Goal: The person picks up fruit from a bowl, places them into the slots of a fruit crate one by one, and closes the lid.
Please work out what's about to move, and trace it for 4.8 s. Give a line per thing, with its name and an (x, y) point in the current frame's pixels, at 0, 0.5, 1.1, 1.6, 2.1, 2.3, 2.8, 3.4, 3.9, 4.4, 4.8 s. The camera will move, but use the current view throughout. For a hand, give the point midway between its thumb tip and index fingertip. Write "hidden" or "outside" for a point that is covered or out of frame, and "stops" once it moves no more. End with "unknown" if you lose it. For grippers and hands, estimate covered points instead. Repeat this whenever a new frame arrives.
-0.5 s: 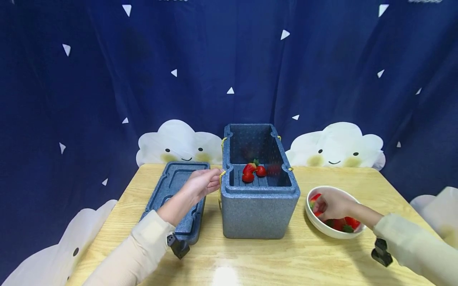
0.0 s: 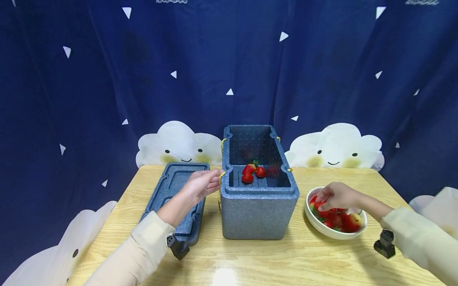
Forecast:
red cherry with stem: (319, 205) (317, 196) (314, 185) (308, 175) (304, 165) (301, 161) (295, 153) (293, 147) (285, 142) (275, 136) (266, 128)
right hand: (320, 208) (318, 199) (314, 184) (310, 172) (306, 162) (304, 158) (298, 150) (295, 143) (286, 137) (277, 133) (269, 125)

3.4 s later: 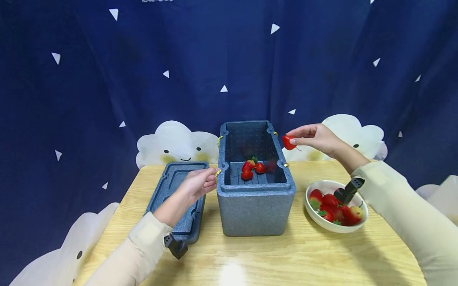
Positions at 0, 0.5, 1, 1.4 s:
red cherry with stem: (289, 142) (280, 137) (270, 132) (261, 124)
right hand: (291, 138) (282, 132) (272, 128) (264, 120)

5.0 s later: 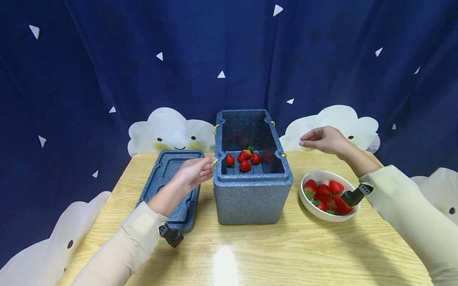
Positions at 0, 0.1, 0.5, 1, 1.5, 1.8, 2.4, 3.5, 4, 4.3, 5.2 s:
red cherry with stem: (323, 191) (323, 191) (323, 191) (323, 191) (323, 191) (320, 190) (320, 183) (314, 165) (304, 158) (297, 153) (281, 127)

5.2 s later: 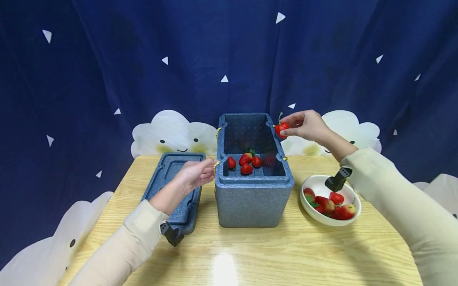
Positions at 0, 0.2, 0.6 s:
red cherry with stem: (282, 130) (278, 125) (266, 114)
right hand: (284, 128) (279, 122) (268, 112)

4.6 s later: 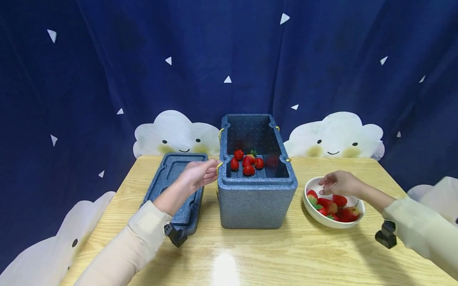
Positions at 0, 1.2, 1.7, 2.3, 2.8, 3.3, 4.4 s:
large strawberry with yellow top: (328, 205) (327, 205) (327, 201) (327, 189) (320, 178) (316, 167) (303, 140)
right hand: (321, 191) (325, 206) (328, 201) (330, 189) (323, 175) (321, 163) (308, 137)

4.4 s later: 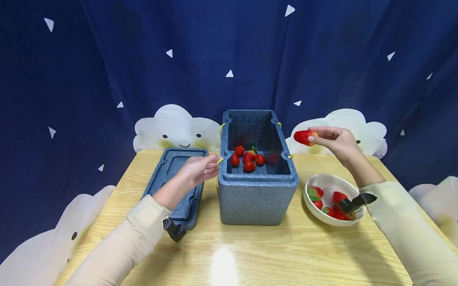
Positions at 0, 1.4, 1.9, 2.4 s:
large strawberry with yellow top: (306, 137) (288, 125) (283, 117) (272, 107)
right hand: (311, 134) (293, 120) (287, 111) (277, 102)

